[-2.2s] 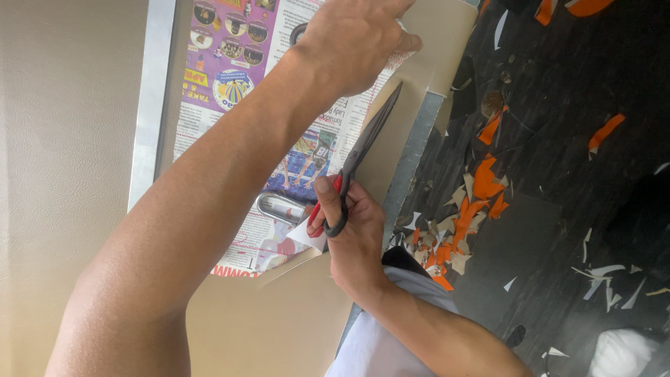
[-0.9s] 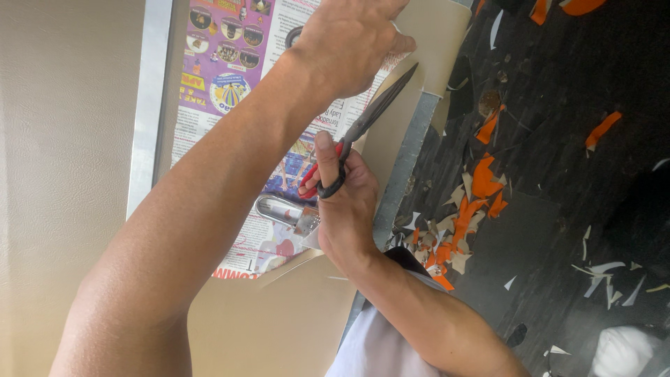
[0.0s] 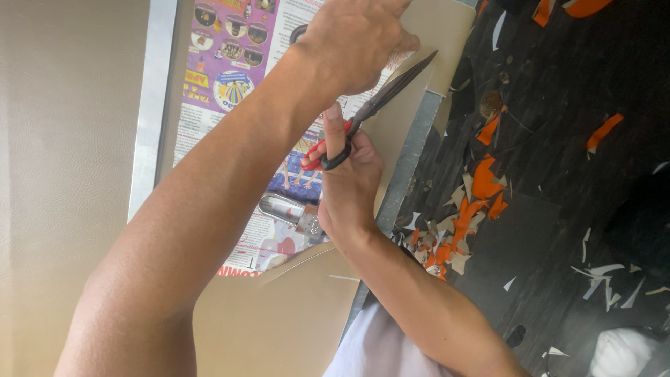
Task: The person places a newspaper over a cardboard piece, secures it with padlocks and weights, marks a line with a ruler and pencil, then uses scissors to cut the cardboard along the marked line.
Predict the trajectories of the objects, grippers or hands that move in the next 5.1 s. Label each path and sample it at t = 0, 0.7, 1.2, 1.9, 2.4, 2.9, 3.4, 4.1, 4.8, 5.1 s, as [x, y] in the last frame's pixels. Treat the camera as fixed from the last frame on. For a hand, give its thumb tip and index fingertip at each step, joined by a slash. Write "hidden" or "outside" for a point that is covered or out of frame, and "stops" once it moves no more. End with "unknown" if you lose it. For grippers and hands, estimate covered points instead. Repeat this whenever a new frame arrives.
scissors with red and black handles: [358, 118] [377, 119] [501, 67] [549, 34] [552, 33] [556, 31] [547, 33] [535, 28] [517, 18] [513, 12]
left hand: [371, 58]/[416, 46] [394, 65]/[419, 44] outside outside outside outside outside outside outside outside
right hand: [333, 111]/[329, 142] [354, 120]/[348, 145] [498, 115]/[479, 118] [588, 90]/[569, 70] [585, 93]/[578, 70] [588, 92]/[581, 70] [572, 96]/[571, 73] [554, 97]/[556, 74] [526, 93]/[532, 69] [517, 88]/[526, 68]

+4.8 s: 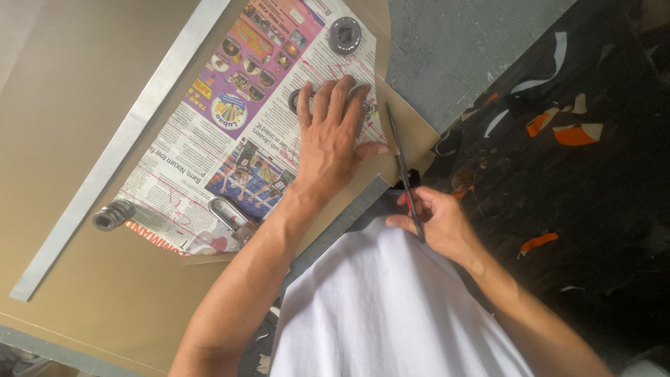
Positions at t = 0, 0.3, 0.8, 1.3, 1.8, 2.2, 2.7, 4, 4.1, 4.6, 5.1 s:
scissors with red and black handles: [404, 174] [403, 170] [397, 164] [393, 158] [389, 142] [390, 139] [388, 132] [410, 220] [405, 232] [373, 240] [284, 275]
left hand: [384, 153]/[364, 86] [385, 141]/[364, 86] [371, 129]/[364, 86] [371, 129]/[363, 86] [370, 129]/[362, 86] [372, 128]/[363, 86] [372, 129]/[363, 89] [259, 269]/[210, 259] [260, 271]/[211, 260] [237, 296]/[207, 285] [181, 302]/[152, 282]
right hand: [389, 225]/[402, 209] [384, 219]/[398, 207] [376, 207]/[388, 197] [368, 197]/[380, 190] [362, 185]/[374, 180] [361, 181]/[374, 175] [361, 173]/[372, 167] [403, 246]/[407, 223] [406, 256]/[407, 227] [386, 278]/[382, 249] [299, 313]/[305, 287]

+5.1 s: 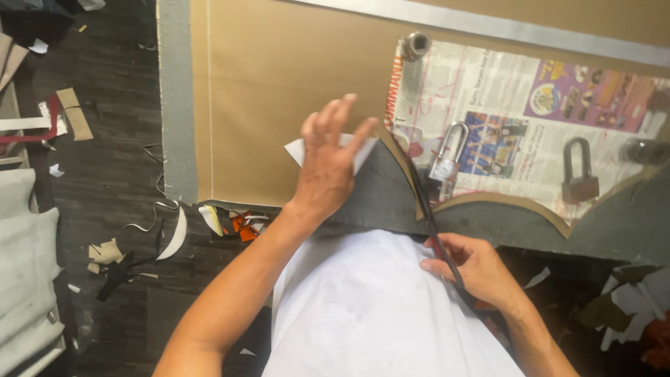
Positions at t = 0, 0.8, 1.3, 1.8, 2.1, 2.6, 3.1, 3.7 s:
scissors with red and black handles: [432, 226] [376, 197] [371, 194] [371, 192] [373, 179] [375, 158] [376, 133] [379, 107]
left hand: [340, 153]/[372, 119] [353, 121]/[388, 111] [354, 121]/[386, 113] [352, 120]/[385, 110] [337, 121]/[348, 98] [332, 128]/[335, 104] [333, 124]/[335, 102] [334, 112]/[338, 88]
right hand: [425, 265]/[429, 248] [351, 236]/[361, 229] [343, 232]/[355, 225] [343, 229]/[355, 224] [344, 216]/[357, 211] [345, 197]/[358, 194] [346, 168]/[358, 170] [352, 141]/[364, 143]

